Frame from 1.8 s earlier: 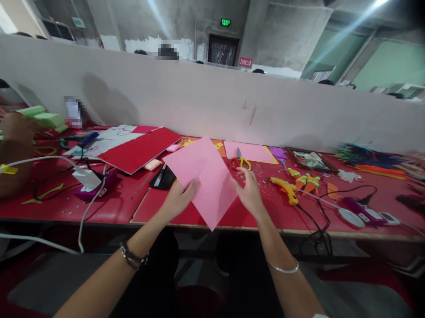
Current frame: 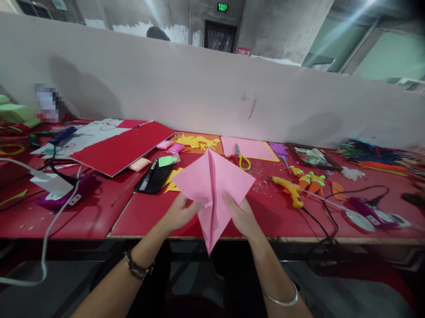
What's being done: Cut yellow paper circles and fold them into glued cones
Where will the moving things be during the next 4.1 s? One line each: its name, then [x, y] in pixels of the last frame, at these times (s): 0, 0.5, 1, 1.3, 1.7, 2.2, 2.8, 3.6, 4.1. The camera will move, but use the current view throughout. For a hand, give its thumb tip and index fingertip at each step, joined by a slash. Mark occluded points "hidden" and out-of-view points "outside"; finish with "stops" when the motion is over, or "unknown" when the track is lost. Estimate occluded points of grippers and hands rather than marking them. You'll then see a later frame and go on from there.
pink paper sheet: [212, 193] [212, 188] [215, 194] [214, 195] [212, 195] [226, 191] [232, 187] [240, 182] hidden
pink paper sheet: hidden hidden hidden hidden hidden [177, 191] [167, 188] [153, 178] [149, 166]
left hand: [203, 199]/[204, 200] [174, 150]/[174, 133] [204, 139]/[188, 153] [207, 143]/[187, 153] [202, 142]/[184, 155] [165, 150]/[162, 156] [142, 152]/[140, 160] [117, 156]/[115, 161] [108, 149]/[108, 149]
right hand: [224, 194]/[218, 189] [236, 185]/[230, 177] [233, 188]/[229, 184] [239, 184]/[232, 186] [237, 184]/[230, 191] [248, 181]/[241, 182] [253, 181]/[247, 183] [267, 179]/[262, 178] unknown

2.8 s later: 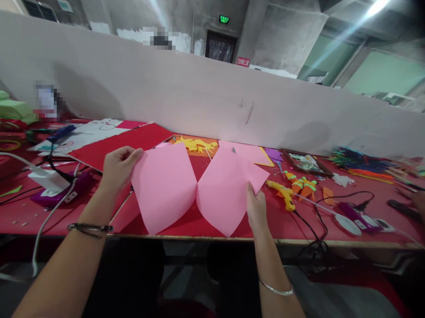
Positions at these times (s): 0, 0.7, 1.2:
pink paper sheet: [227, 188] [235, 184] hidden
pink paper sheet: [164, 187] [151, 177] [147, 166]
left hand: [142, 151]/[139, 159] [116, 155]/[113, 160] [108, 148]/[108, 148]
right hand: [247, 183]/[241, 185] [260, 181]/[256, 181] unknown

